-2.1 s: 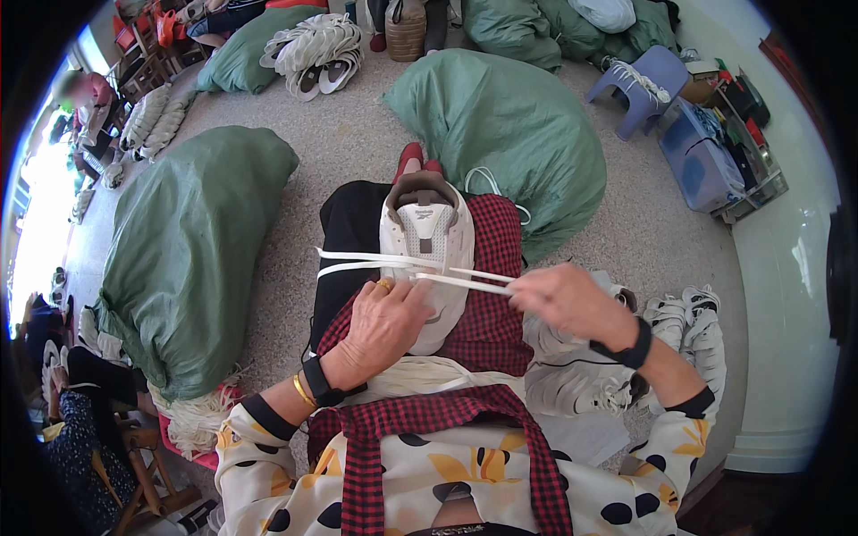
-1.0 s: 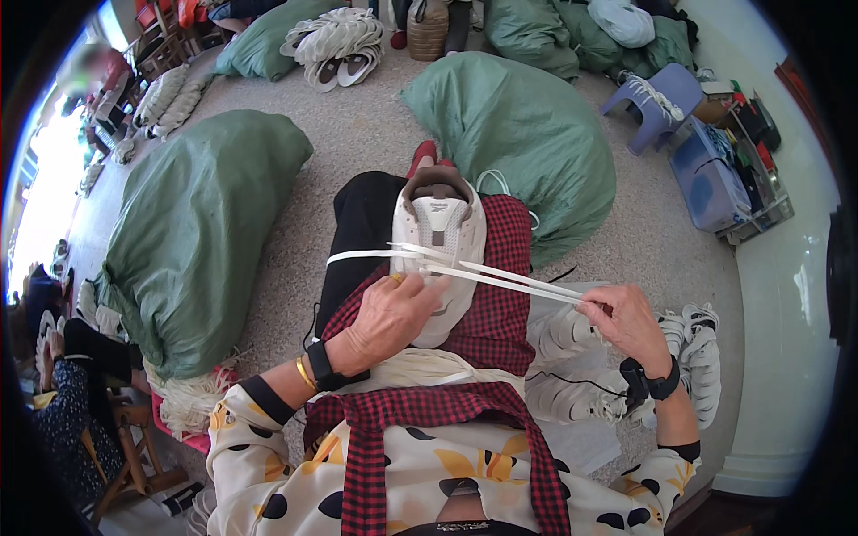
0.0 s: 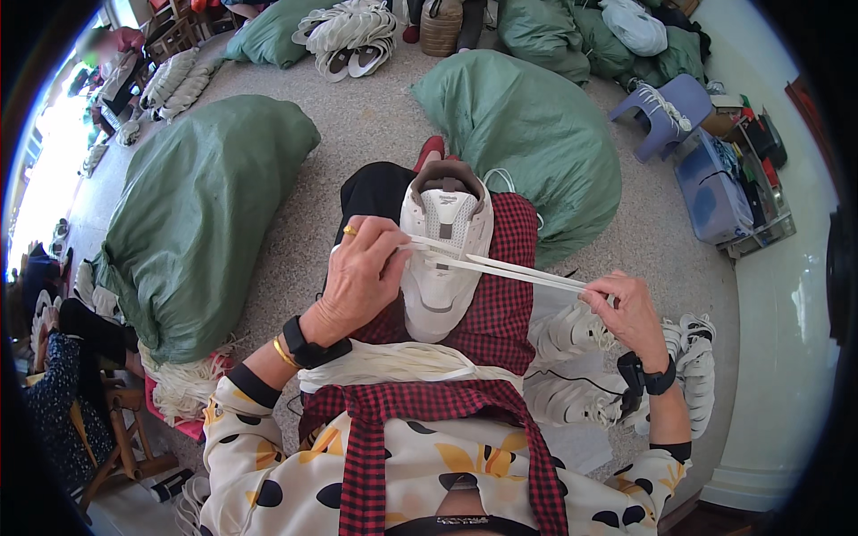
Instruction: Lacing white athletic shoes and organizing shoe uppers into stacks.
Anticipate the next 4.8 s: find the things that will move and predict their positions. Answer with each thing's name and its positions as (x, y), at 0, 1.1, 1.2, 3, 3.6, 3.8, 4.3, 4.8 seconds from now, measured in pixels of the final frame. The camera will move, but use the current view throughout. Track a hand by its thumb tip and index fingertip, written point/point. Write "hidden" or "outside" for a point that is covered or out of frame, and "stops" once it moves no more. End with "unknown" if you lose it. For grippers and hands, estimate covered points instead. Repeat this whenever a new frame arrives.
flat white shoelace: (463, 260) (463, 258) (464, 258) (390, 244) (430, 253) (433, 255) (450, 242) (441, 246)
left hand: (404, 254)/(405, 242) (428, 234)/(423, 226) (425, 232)/(421, 224) (156, 172)/(153, 173) (402, 255)/(395, 240) (422, 266)/(414, 255) (405, 235)/(397, 228) (402, 233)/(390, 234)
right hand: (587, 297)/(588, 295) (589, 283)/(592, 277) (589, 280)/(592, 274) (464, 248)/(441, 227) (473, 259)/(463, 239) (451, 268)/(443, 246) (599, 185)/(587, 203) (516, 249)/(499, 225)

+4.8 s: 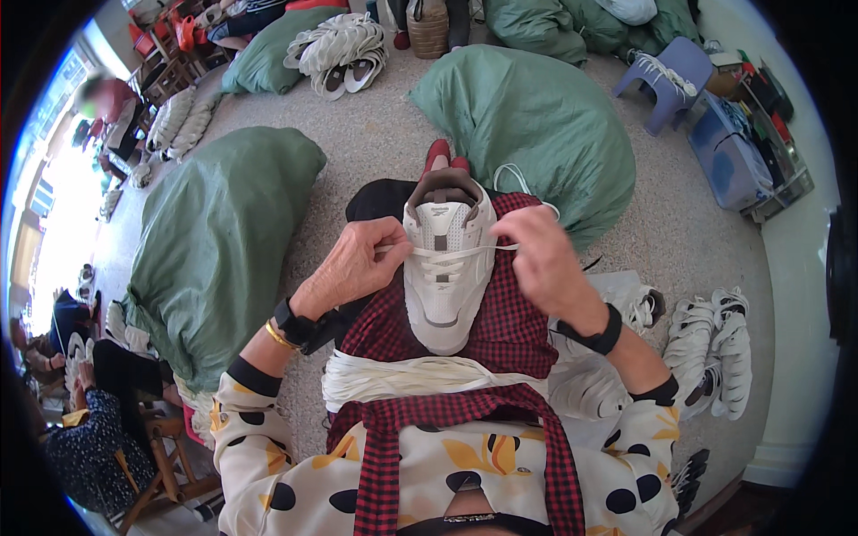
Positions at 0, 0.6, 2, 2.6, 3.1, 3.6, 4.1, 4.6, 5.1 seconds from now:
flat white shoelace: (448, 256) (447, 260) (478, 268) (451, 263) (454, 265) (449, 266) (440, 266) (457, 258) (453, 261)
left hand: (408, 248)/(397, 250) (412, 251)/(401, 248) (164, 262)/(161, 241) (409, 242)/(414, 236) (413, 256)/(417, 249) (417, 250)/(415, 247) (421, 248)/(418, 208) (416, 252)/(437, 229) (444, 235)/(449, 238)
right hand: (525, 250)/(503, 227) (488, 268)/(486, 250) (704, 275)/(701, 264) (490, 250)/(495, 242) (505, 245)/(492, 235) (458, 235)/(441, 223) (440, 244)/(441, 226) (540, 209)/(556, 197) (487, 210)/(482, 198)

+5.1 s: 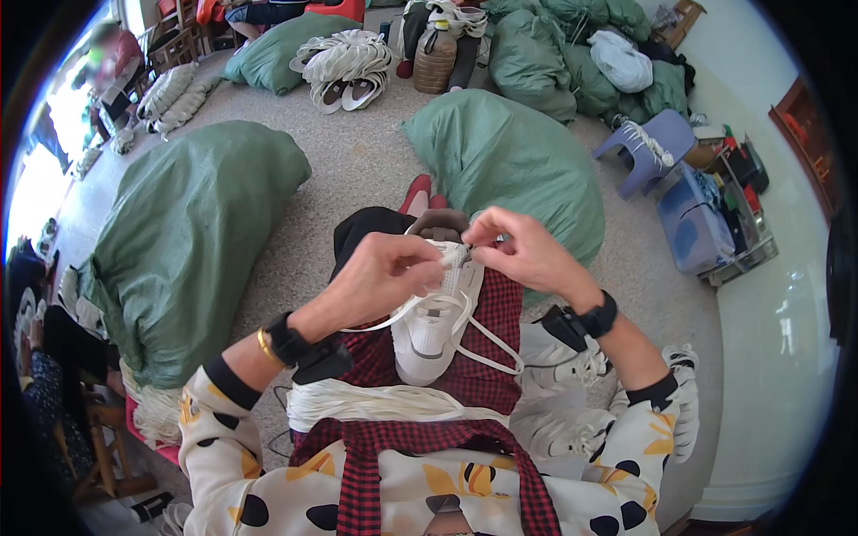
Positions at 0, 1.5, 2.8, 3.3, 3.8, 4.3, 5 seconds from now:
flat white shoelace: (440, 296) (438, 307) (446, 302) (442, 298) (452, 287) (457, 296) (447, 295)
left hand: (437, 270)/(439, 273) (434, 288)/(428, 284) (437, 276)/(452, 232) (437, 274)/(451, 237) (437, 265)/(452, 224) (435, 289)/(444, 282) (433, 287)/(444, 268)
right hand: (477, 252)/(474, 241) (436, 250)/(440, 247) (459, 252)/(465, 237) (473, 282)/(477, 276) (577, 255)/(583, 252) (468, 298)/(474, 295) (460, 296)/(465, 301)

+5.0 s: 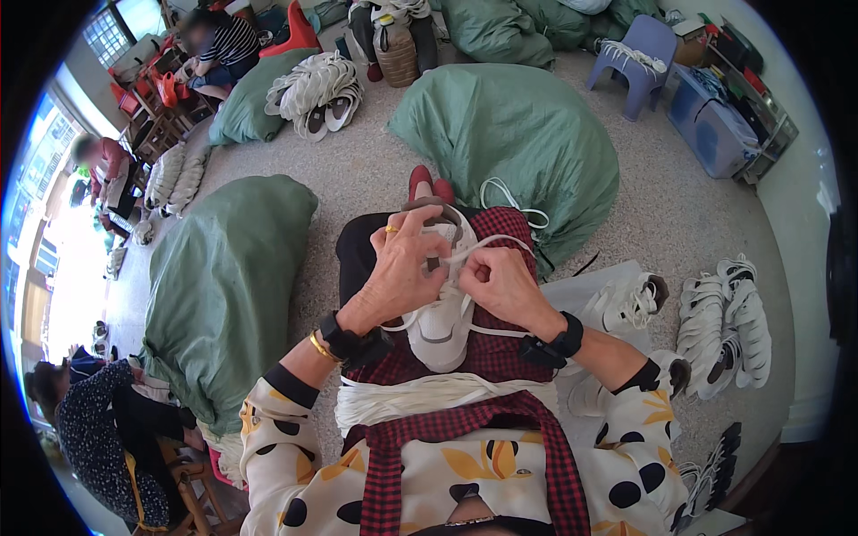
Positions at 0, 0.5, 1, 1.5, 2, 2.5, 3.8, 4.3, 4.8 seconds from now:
flat white shoelace: (452, 279) (452, 284) (438, 281) (435, 282) (438, 285) (448, 287) (437, 290) stops
left hand: (437, 275)/(440, 254) (440, 275)/(445, 260) (405, 253)/(405, 245) (407, 281)/(418, 288) (408, 292)/(399, 302) (421, 280)/(419, 260) (428, 248)/(428, 241) (429, 243)/(425, 234) (428, 247)/(426, 232)
right hand: (464, 276)/(472, 279) (458, 275)/(462, 241) (454, 239)/(458, 234) (443, 247)/(446, 257) (458, 266)/(463, 264) (448, 265)/(450, 262) (451, 251)/(455, 240) (452, 257)/(456, 247) (445, 261)/(449, 255)

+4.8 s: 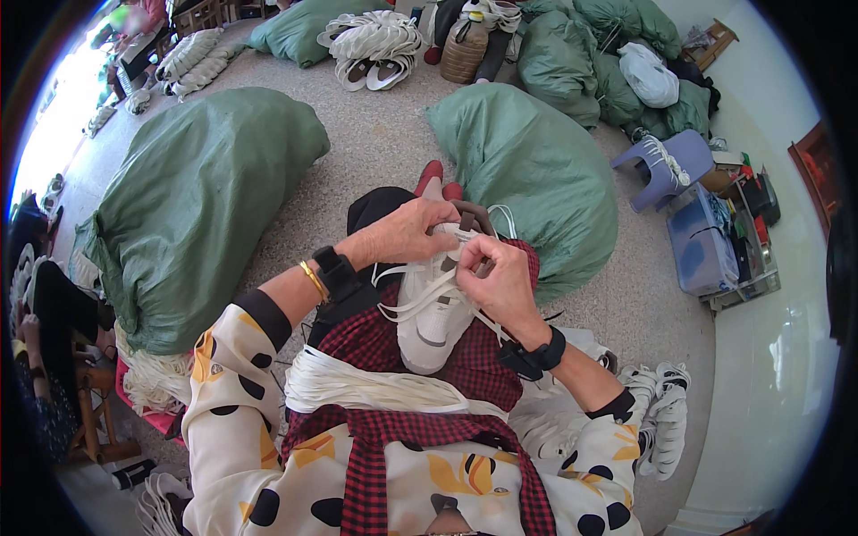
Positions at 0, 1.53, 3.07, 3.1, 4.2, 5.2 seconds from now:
left hand: (449, 247)/(450, 232) (423, 272)/(426, 272) (419, 279)/(416, 274) (418, 279)/(417, 274) (418, 274)/(418, 269) (429, 283)/(427, 273)
right hand: (462, 268)/(468, 264) (463, 274)/(461, 223) (462, 280)/(461, 247) (461, 281)/(459, 255) (452, 285)/(461, 281) (472, 277)/(474, 271)

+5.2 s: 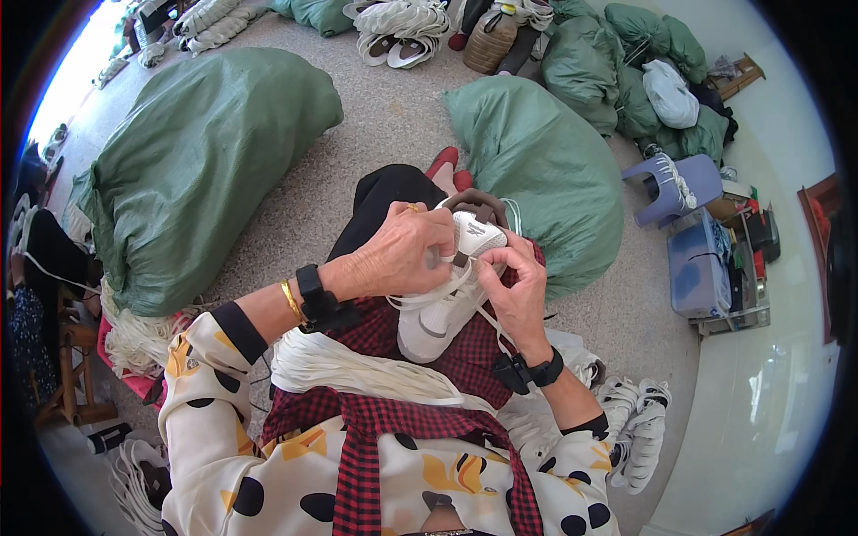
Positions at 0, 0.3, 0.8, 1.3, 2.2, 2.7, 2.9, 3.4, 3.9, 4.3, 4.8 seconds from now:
flat white shoelace: (452, 281) (452, 280) (450, 281) (452, 280) (446, 279) (440, 277) (409, 259) (424, 266) (463, 270) (457, 266) (453, 263)
left hand: (436, 269)/(435, 258) (440, 266)/(436, 262) (435, 267)/(436, 268) (438, 267)/(437, 268) (412, 234)/(405, 230) (436, 248)/(428, 239) (280, 140)/(269, 144) (393, 209)/(407, 182) (428, 232)/(432, 206) (407, 266)/(422, 257) (425, 263)/(423, 232)
right hand: (480, 268)/(483, 262) (477, 271)/(479, 265) (475, 272)/(480, 265) (474, 268)/(479, 263) (487, 249)/(488, 245) (481, 244)/(485, 221) (483, 245)/(486, 224) (462, 278)/(457, 271) (613, 275)/(607, 280) (511, 286)/(511, 256) (499, 277)/(512, 258)

